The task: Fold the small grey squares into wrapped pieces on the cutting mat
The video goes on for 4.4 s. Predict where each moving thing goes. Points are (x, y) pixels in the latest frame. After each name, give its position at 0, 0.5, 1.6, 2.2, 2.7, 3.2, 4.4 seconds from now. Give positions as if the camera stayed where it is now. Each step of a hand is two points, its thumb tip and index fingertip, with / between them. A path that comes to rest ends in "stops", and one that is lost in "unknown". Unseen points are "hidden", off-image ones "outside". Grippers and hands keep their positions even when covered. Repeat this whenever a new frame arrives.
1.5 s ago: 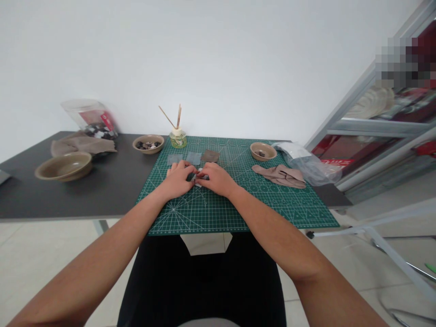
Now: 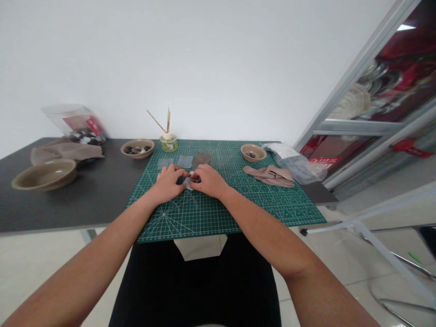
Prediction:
small grey sandpaper square: (188, 183) (191, 180) (187, 184) (185, 174) (203, 156) hidden (220, 157)
left hand: (185, 185)/(188, 178) (188, 179)/(187, 178) (187, 178)/(180, 183) (183, 169)/(178, 180) (186, 172)/(183, 179) (186, 178)/(188, 183) (185, 177)/(185, 183)
right hand: (189, 183)/(192, 182) (189, 189)/(188, 172) (186, 177)/(182, 173) (215, 159)/(216, 155) (203, 157)/(206, 149) (219, 155)/(221, 145) (182, 173)/(177, 157)

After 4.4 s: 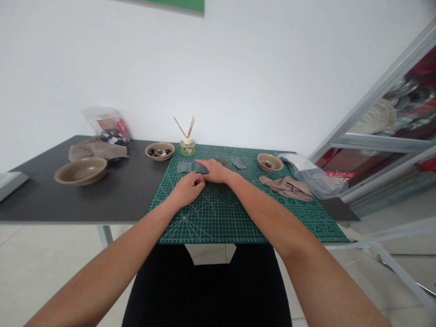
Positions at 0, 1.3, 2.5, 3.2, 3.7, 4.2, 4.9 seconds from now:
brownish-grey sandpaper square: (222, 163) (223, 159) (218, 175) (216, 175) (218, 177) (222, 176) (217, 177)
left hand: (203, 182)/(202, 188) (203, 182)/(204, 185) (205, 179)/(201, 183) (204, 178)/(201, 182) (206, 179)/(203, 182) stops
right hand: (198, 177)/(194, 161) (218, 166)/(221, 154) (234, 164)/(238, 157) (237, 162)/(242, 159) (208, 180)/(210, 179) (214, 176)/(214, 173) (212, 179)/(208, 174)

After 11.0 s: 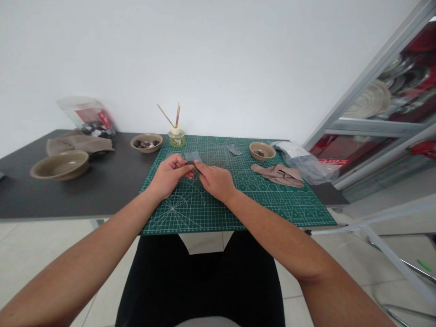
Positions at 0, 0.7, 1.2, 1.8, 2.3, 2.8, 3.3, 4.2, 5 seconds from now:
brownish-grey sandpaper square: (196, 166) (204, 162) (194, 165) (194, 168) stops
right hand: (200, 174)/(193, 161) (206, 166)/(197, 153) (201, 173)/(187, 158) stops

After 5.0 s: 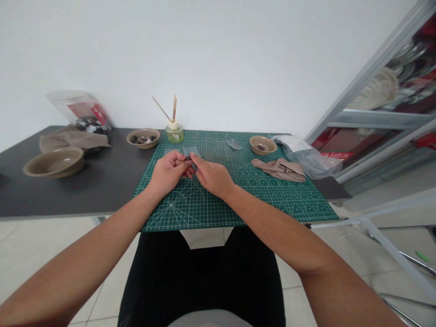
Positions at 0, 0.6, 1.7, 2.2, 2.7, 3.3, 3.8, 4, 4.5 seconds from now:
brownish-grey sandpaper square: (193, 165) (204, 160) stops
left hand: (194, 163)/(185, 163) (192, 163)/(185, 158) (200, 169)/(194, 163) (196, 166)/(193, 165) (197, 167)/(193, 167) stops
right hand: (198, 170)/(189, 155) (206, 160)/(199, 151) (198, 165)/(198, 161) (197, 165)/(197, 164) stops

